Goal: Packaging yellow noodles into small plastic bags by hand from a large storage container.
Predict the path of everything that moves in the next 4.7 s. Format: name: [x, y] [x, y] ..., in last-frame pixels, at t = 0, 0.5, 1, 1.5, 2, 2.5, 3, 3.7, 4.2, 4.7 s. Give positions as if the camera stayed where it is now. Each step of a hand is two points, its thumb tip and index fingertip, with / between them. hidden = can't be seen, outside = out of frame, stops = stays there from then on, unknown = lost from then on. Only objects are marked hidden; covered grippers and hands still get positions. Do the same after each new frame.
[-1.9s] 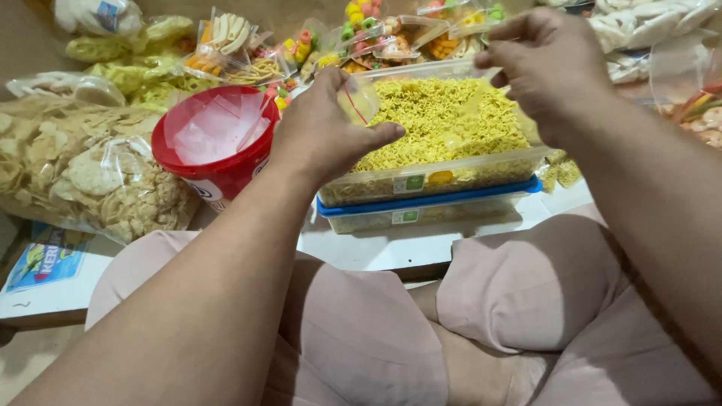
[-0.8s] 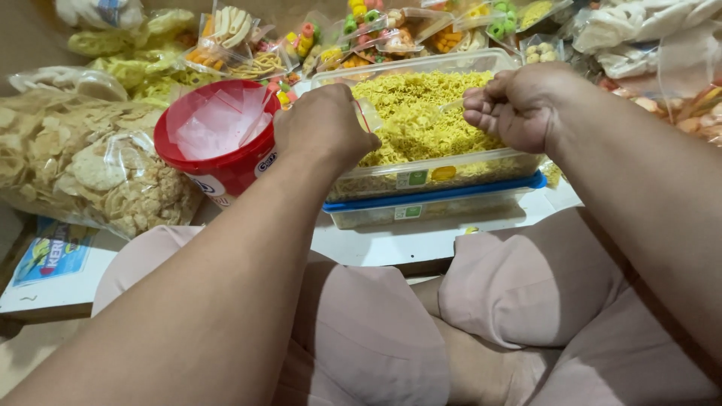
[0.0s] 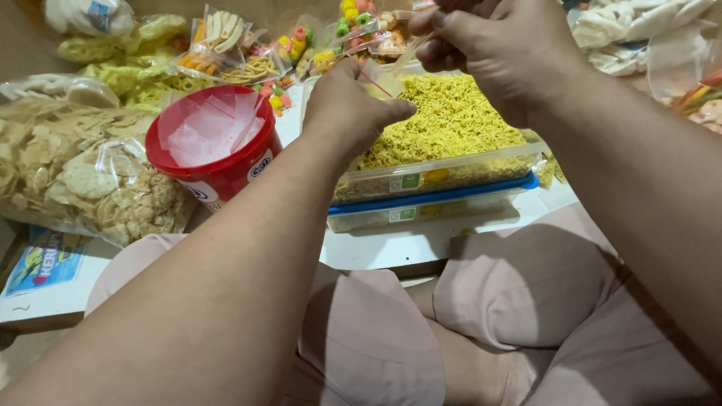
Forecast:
small clear zip bag: [378, 86] [349, 94] [357, 106] [355, 105] [350, 110] [383, 78] [360, 83] [358, 90] [360, 93] [382, 75]
clear plastic spoon: [411, 54] [461, 88] [422, 125] [420, 128] [427, 105] [414, 66] [424, 32] [439, 124] [428, 77] [418, 44]
left hand: [405, 113]/[365, 77] [355, 120]/[339, 95] [350, 132]/[343, 110] [349, 131]/[337, 101] [330, 129]/[328, 118] [385, 114]/[362, 98] [381, 107]/[357, 83] [370, 118]/[348, 92] [371, 124]/[351, 96] [403, 104]/[380, 73]
right hand: [430, 15]/[418, 25] [477, 71]/[482, 56] [453, 98]/[444, 106] [445, 106]/[436, 110] [476, 82]/[461, 91] [459, 30]/[451, 39] outside [482, 92]/[473, 98] [499, 45]/[482, 55] [433, 1]/[434, 22]

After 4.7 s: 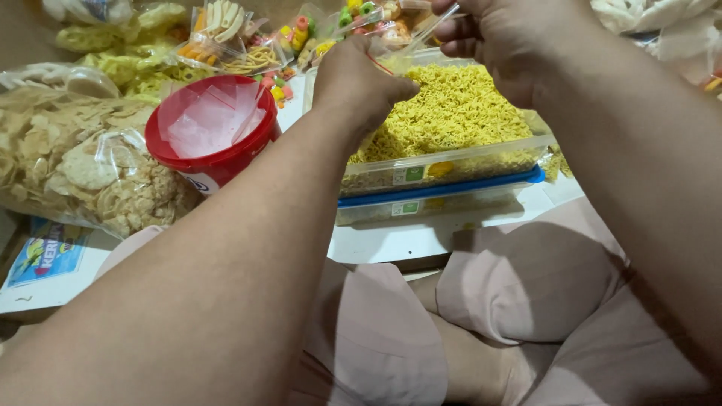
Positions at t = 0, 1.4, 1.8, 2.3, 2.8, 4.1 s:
small clear zip bag: [389, 65] [359, 131] [360, 80] [364, 91] [381, 75] [357, 108]
clear plastic spoon: [426, 32] [454, 108] [460, 112] [440, 106] [415, 43] [467, 83]
left hand: [410, 94]/[386, 63] [365, 91]/[366, 82] [365, 106]/[359, 90] [357, 119]/[351, 92] [385, 107]/[376, 70] [345, 63]/[344, 43]
right hand: outside/[444, 9] [484, 83]/[489, 67] [500, 79]/[507, 66] [499, 73]/[488, 77] outside/[446, 7] [506, 38]/[505, 23]

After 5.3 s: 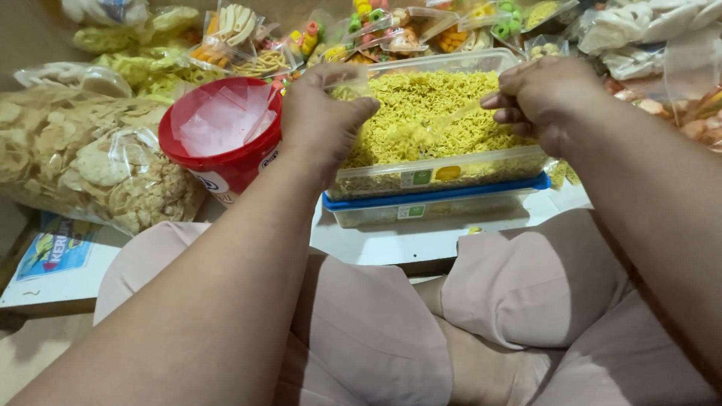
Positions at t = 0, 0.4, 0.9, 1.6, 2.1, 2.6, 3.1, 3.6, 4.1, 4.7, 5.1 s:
small clear zip bag: [352, 90] [365, 96] [381, 84] [380, 87] [381, 101] [380, 112] [408, 108] [431, 96] [431, 87] [436, 105] [426, 111]
clear plastic spoon: [453, 117] [448, 73] [437, 68] [425, 39] hidden hidden hidden hidden hidden hidden hidden
left hand: [369, 109]/[356, 78] [377, 123]/[367, 88] [371, 107]/[373, 72] [398, 101]/[370, 80] [388, 99]/[379, 69] [364, 67]/[367, 68] [391, 63]/[398, 63] [383, 71]/[386, 73] [393, 66]/[396, 78] [415, 63]/[416, 66] [411, 71]/[413, 82]
right hand: [505, 79]/[494, 87] [528, 40]/[512, 58] [508, 27]/[494, 43] [454, 11]/[438, 34] [472, 5]/[455, 23] [480, 141]/[443, 137] [444, 56]/[446, 61] [463, 54]/[466, 57] [466, 55]/[472, 60] [467, 50]/[463, 50] [442, 67]/[438, 71]

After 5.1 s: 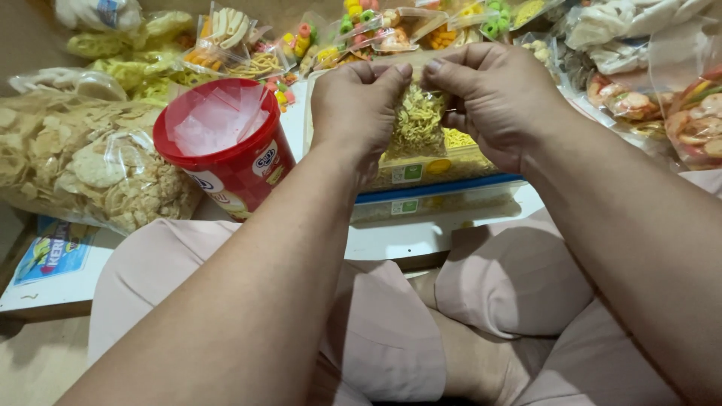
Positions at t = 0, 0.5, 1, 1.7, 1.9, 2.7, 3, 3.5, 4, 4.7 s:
small clear zip bag: [417, 111] [417, 125] [414, 127] [415, 139] [414, 137] [417, 88] [417, 100] [416, 110] [416, 109] [419, 115]
left hand: [402, 71]/[404, 81] [413, 82]/[409, 93] [399, 76]/[405, 89] [406, 96]/[402, 111] [405, 93]/[398, 113] [419, 104]/[397, 122] [412, 84]/[393, 109] [415, 108]/[396, 118] [417, 114]/[401, 125] [416, 112]/[400, 127]
right hand: [433, 67]/[429, 70] [427, 76]/[429, 84] [429, 74]/[429, 89] [420, 84]/[412, 79] [424, 116]/[425, 106] [426, 114]/[449, 103] [424, 66]/[421, 86] [406, 106]/[428, 117] [419, 62]/[434, 96] [410, 80]/[423, 107]

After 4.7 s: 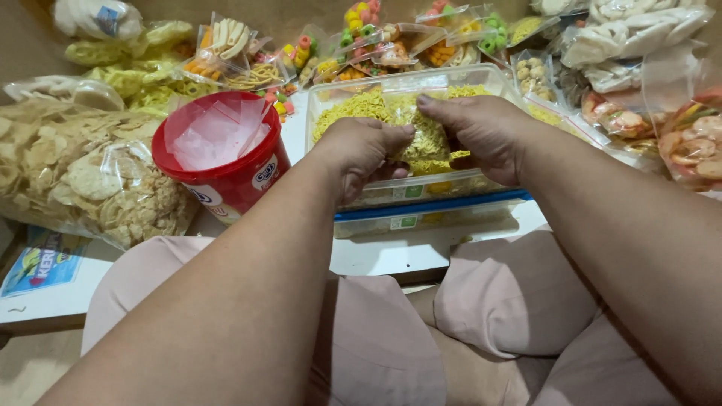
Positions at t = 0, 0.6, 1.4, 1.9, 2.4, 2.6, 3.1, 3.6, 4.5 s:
small clear zip bag: [420, 130] [539, 65] hidden hidden hidden hidden hidden hidden hidden
small clear zip bag: hidden hidden hidden [254, 61] [422, 126] [417, 128] [399, 136] [369, 109] [363, 109]
clear plastic spoon: hidden [459, 127] hidden hidden hidden hidden hidden [492, 81] [436, 134]
left hand: [417, 127]/[401, 140] [334, 109]/[341, 109] [282, 115]/[253, 110] [244, 76]/[220, 68] [405, 126]/[408, 93] [423, 118]/[399, 99] [406, 124]/[397, 126] [382, 99]/[359, 102] [369, 131]/[350, 88]
right hand: [412, 96]/[424, 122] [566, 45]/[538, 61] [418, 157]/[412, 157] [412, 173]/[413, 143] [425, 125]/[429, 117] [436, 117]/[437, 117] [434, 147]/[435, 115] [534, 32]/[524, 33] [473, 104]/[462, 118]

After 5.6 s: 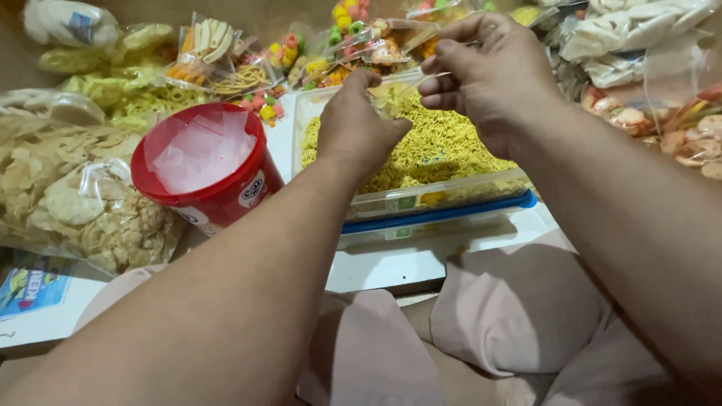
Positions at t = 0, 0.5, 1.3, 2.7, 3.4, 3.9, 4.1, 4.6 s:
small clear zip bag: [386, 101] [356, 96] [359, 109] [357, 95] [356, 111] [376, 101] [387, 85] [347, 95]
clear plastic spoon: [413, 86] [437, 46] [437, 115] [441, 127] [435, 102] [422, 73] [409, 57] [437, 56]
left hand: [401, 131]/[375, 82] [378, 111]/[357, 87] [355, 121]/[343, 100] [365, 105]/[341, 74] [358, 130]/[341, 102] [384, 129]/[362, 85] [402, 109]/[375, 76] [369, 111]/[344, 83]
right hand: [443, 45]/[449, 37] [499, 8]/outside [476, 90]/[472, 89] [467, 100]/[466, 96] [491, 70]/[477, 77] [465, 23]/[463, 25] [425, 29]/[424, 20] [498, 8]/outside

